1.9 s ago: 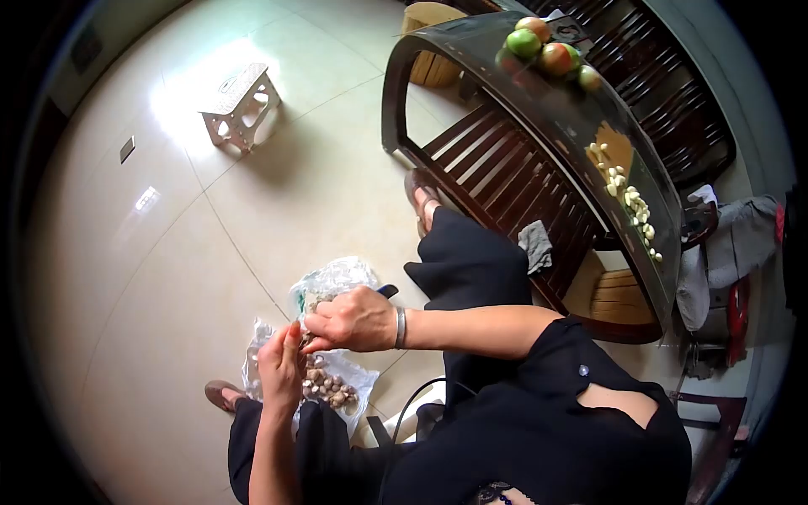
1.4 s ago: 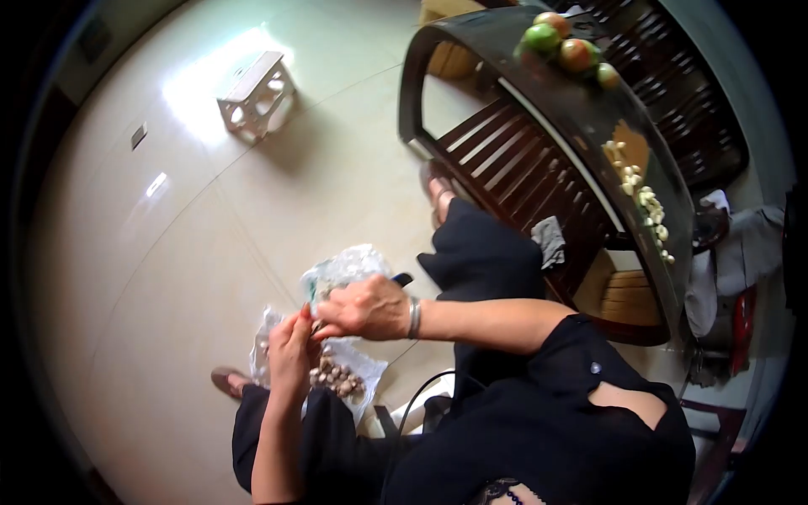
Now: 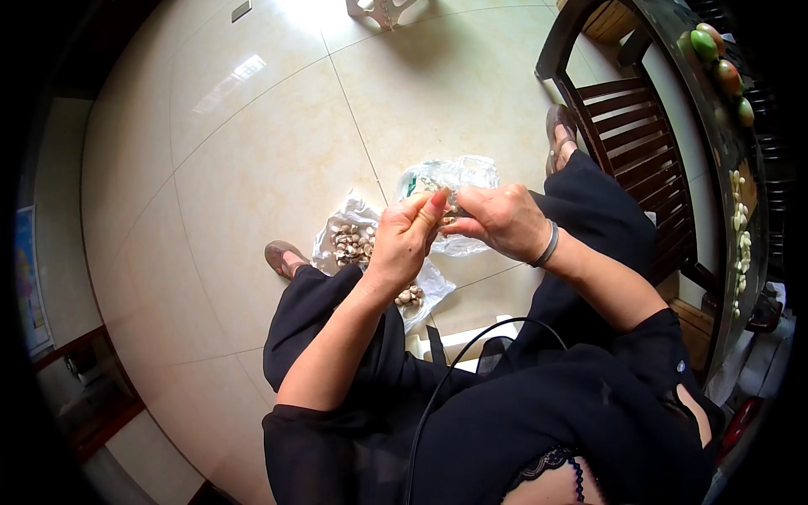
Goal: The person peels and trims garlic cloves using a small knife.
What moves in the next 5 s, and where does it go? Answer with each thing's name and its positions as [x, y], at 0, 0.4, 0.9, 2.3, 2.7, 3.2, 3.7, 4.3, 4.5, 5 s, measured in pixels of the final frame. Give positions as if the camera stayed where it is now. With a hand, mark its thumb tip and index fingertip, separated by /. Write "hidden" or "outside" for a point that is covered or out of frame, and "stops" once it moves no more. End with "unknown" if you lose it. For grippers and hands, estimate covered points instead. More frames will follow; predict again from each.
small black-handled knife: hidden hidden hidden hidden hidden [546, 202] [525, 195] [495, 187] stops
garlic clove: [447, 212] [450, 214] [450, 216] [455, 189] [447, 198] [448, 200] [435, 189] [440, 195] [443, 199] [448, 197]
left hand: [440, 193]/[450, 221] [442, 197]/[451, 221] [444, 198]/[450, 222] [440, 209]/[450, 193] [444, 211]/[450, 195] [438, 200]/[448, 198] [422, 192]/[433, 179] [433, 201]/[436, 186] [438, 203]/[437, 185] [441, 209]/[445, 185]
right hand: [446, 234]/[473, 211] [448, 233]/[475, 212] [448, 236]/[476, 213] [459, 207]/[466, 198] [458, 204]/[471, 198] [455, 205]/[479, 195] [447, 222]/[478, 207] [463, 194]/[459, 179] [459, 212]/[458, 194] [465, 206]/[460, 192]

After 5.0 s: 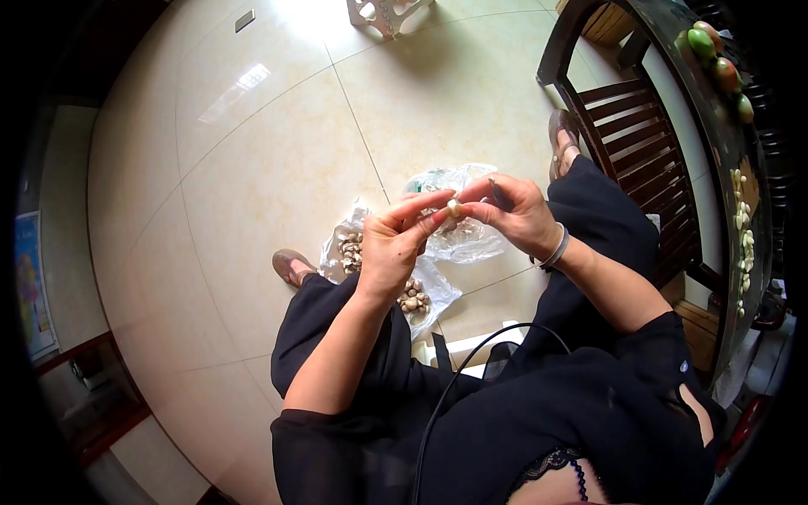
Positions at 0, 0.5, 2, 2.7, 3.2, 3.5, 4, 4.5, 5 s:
left hand: [446, 217]/[449, 193] [447, 218]/[448, 196] [437, 205]/[446, 204] [436, 206]/[438, 211] [440, 204]/[441, 212] [433, 203]/[440, 205] [438, 205]/[444, 205] [441, 203]/[442, 203] [444, 210]/[448, 198]

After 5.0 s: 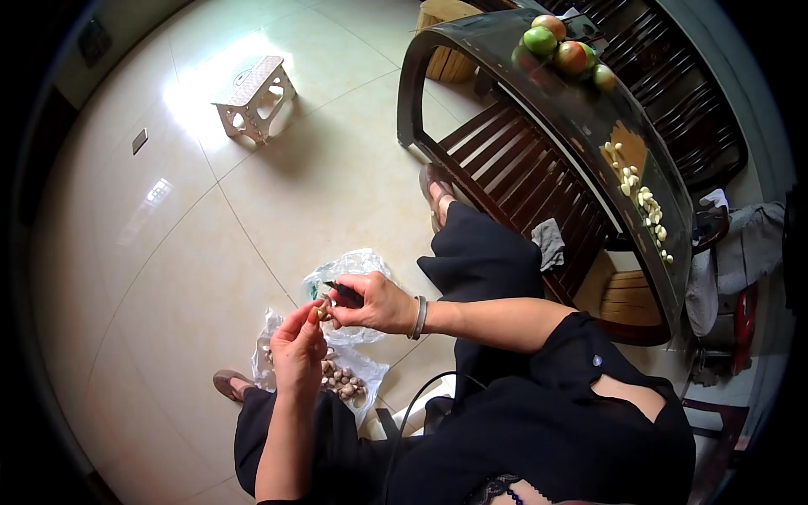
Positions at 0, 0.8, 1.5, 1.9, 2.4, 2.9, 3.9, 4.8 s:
small black-handled knife: [346, 293] [351, 296] [352, 280] [351, 287] [351, 294] [350, 300] [354, 295] [343, 310]
garlic clove: [322, 312] [308, 321] [338, 285] hidden hidden hidden hidden hidden
left hand: [314, 315]/[317, 302] [301, 334]/[310, 302] [312, 312]/[320, 291] [321, 324]/[328, 307] [316, 306]/[338, 305] [321, 313]/[336, 311] [313, 316]/[323, 308] [313, 316]/[326, 312]
right hand: [333, 311]/[338, 304] [352, 315]/[355, 300] [337, 302]/[332, 275] [610, 133]/[616, 127] [460, 203]/[460, 193] [354, 309]/[357, 302] [335, 325]/[326, 305] [334, 331]/[348, 307]

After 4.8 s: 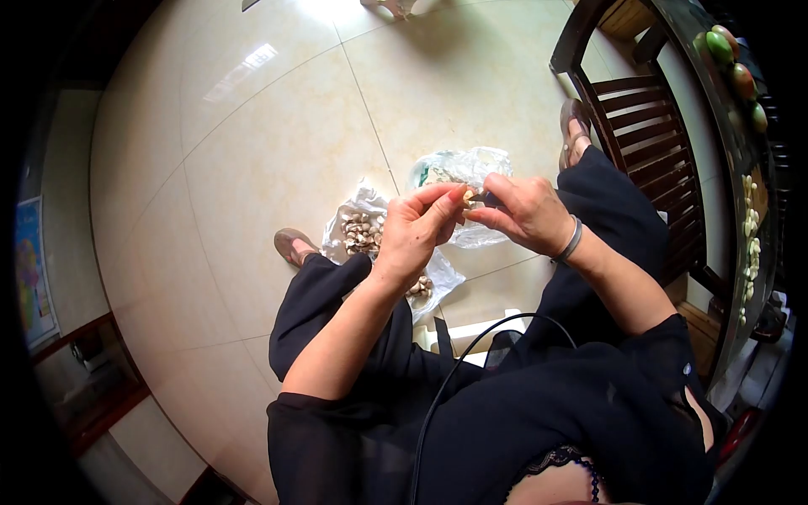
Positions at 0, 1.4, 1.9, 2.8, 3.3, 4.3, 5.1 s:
garlic clove: [467, 198] [460, 200] [469, 191] [441, 178] [437, 187] [470, 206] [473, 210]
left hand: [458, 192]/[470, 194] [455, 185]/[459, 208] [468, 198]/[479, 188] [428, 172]/[435, 163] [439, 191]/[443, 172] [470, 220]/[471, 201] [474, 224]/[476, 208]

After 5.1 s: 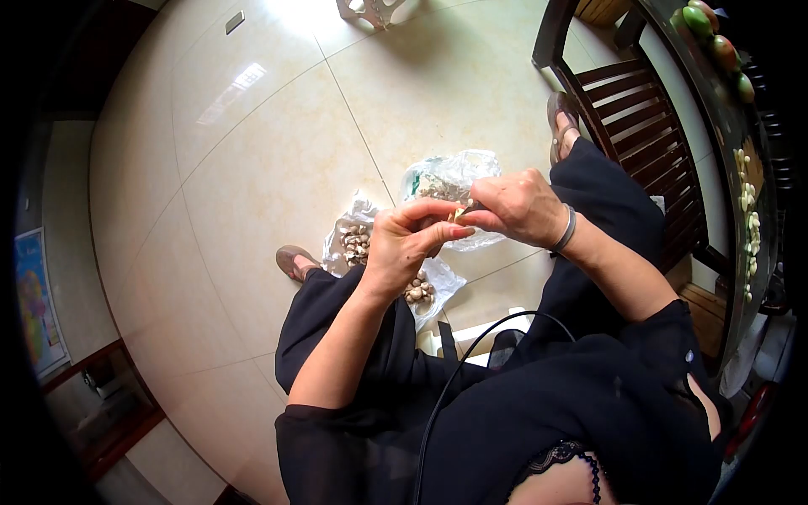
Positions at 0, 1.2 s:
small black-handled knife: [475, 205] [466, 219]
garlic clove: [457, 215] [443, 199]
left hand: [458, 228]/[460, 212] [433, 195]/[450, 192]

